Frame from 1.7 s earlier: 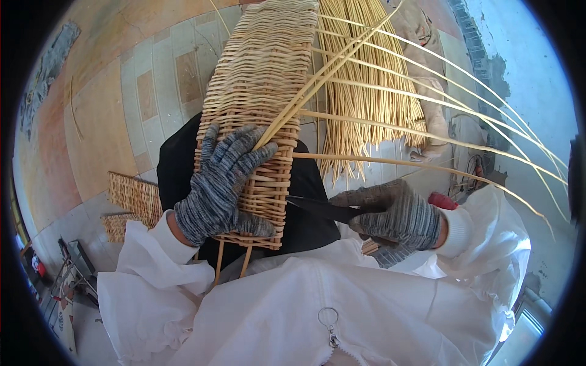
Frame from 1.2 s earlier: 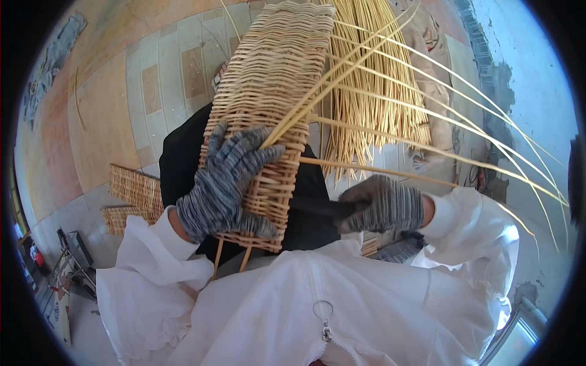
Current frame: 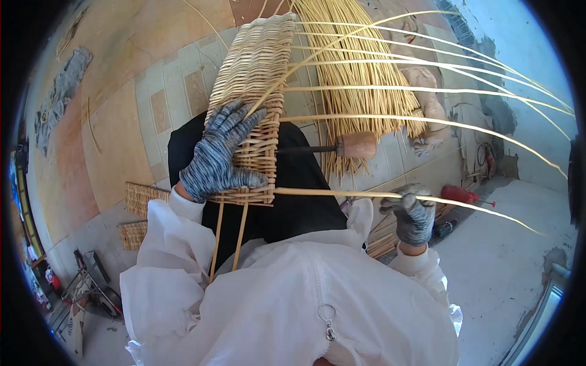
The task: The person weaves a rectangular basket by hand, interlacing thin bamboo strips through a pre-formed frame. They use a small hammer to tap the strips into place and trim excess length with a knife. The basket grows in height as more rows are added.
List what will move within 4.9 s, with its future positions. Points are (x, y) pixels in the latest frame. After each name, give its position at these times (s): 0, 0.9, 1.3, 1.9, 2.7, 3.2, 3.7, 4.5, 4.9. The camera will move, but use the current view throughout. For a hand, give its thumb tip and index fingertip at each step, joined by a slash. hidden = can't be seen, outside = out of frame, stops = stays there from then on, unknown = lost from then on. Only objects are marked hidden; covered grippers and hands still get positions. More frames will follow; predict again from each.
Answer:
woven wicker panel: (249, 105) (248, 102) (248, 103) (251, 110) (248, 107) (250, 98) (248, 93) (245, 92) (241, 90)
pointed knife with wooden handle: (334, 147) (331, 156) (331, 157) (364, 184) (348, 202) (334, 195) (328, 188) (326, 165) (321, 159)
thin bamboo strip: (407, 196) (414, 168) (415, 171) (425, 164) (404, 167) (398, 136) (393, 133) (405, 123) (396, 114)
thin bamboo strip: (339, 40) (303, 57) (298, 59) (297, 58) (301, 80) (286, 68) (283, 69) (288, 62) (287, 59)
left hand: (266, 182)/(261, 113) (268, 179)/(264, 119) (269, 182)/(266, 120) (270, 174)/(264, 118) (252, 211)/(268, 146) (270, 192)/(270, 122) (268, 191)/(269, 123) (274, 184)/(273, 118) (273, 181)/(271, 117)
right hand: (410, 198)/(403, 192) (489, 185)/(455, 190) (480, 178)/(457, 184) (367, 200)/(361, 182) (361, 225)/(351, 198) (349, 214)/(340, 189) (344, 209)/(332, 186) (344, 180)/(322, 157) (342, 170)/(318, 150)

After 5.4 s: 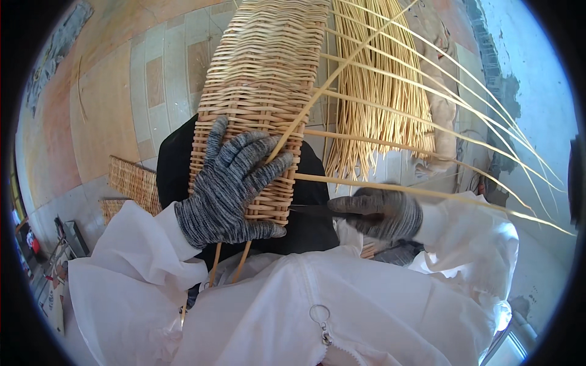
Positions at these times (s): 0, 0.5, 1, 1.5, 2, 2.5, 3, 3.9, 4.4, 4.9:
woven wicker panel: (256, 102) (259, 105) (262, 117) (253, 131) (255, 118) (260, 121) (254, 119) (246, 119) (233, 121) (233, 111)
pointed knife with wooden handle: (334, 212) (331, 215) (329, 201) (337, 206) (345, 211) (352, 224) (349, 233) (336, 211) (307, 290) hidden
thin bamboo strip: (440, 194) (437, 203) (453, 205) (482, 218) (459, 213) (459, 218) (436, 221) (468, 238) (484, 240) (472, 229)
thin bamboo strip: (337, 71) (338, 75) (338, 79) (444, 183) (424, 257) (431, 272) (417, 262) (430, 290) (454, 272) (443, 223)
left hand: (283, 232)/(292, 158) (283, 234)/(293, 161) (280, 222)/(288, 150) (282, 221)/(317, 218) (275, 227)/(296, 171) (282, 243)/(297, 178) (278, 246)/(298, 185) (280, 231)/(291, 174) (281, 225)/(293, 169) (283, 223)/(297, 171)
right hand: (352, 219)/(334, 204) (343, 225)/(328, 205) (350, 208)/(327, 189) (361, 206)/(338, 190) (420, 256)/(409, 239) (477, 298)/(467, 293) (466, 285)/(445, 289) (352, 214)/(349, 205) (307, 307)/(298, 293) (303, 213)/(298, 195)

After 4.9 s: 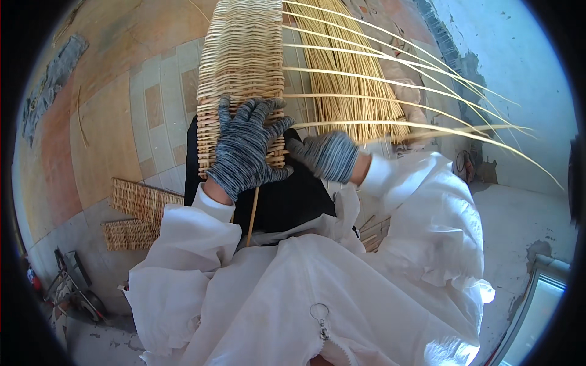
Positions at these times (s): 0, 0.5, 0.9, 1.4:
woven wicker panel: (241, 82) (237, 77) (227, 98) (261, 114)
thin bamboo strip: (435, 128) (433, 123) (438, 158) hidden
thin bamboo strip: (412, 136) (421, 145) (471, 144) hidden
left hand: (284, 171)/(289, 121) (283, 165)/(283, 113) (277, 195)/(276, 146) (260, 156)/(225, 127)
right hand: (299, 158)/(293, 147) (313, 148)/(305, 135) (313, 166)/(318, 158) (319, 195)/(319, 188)

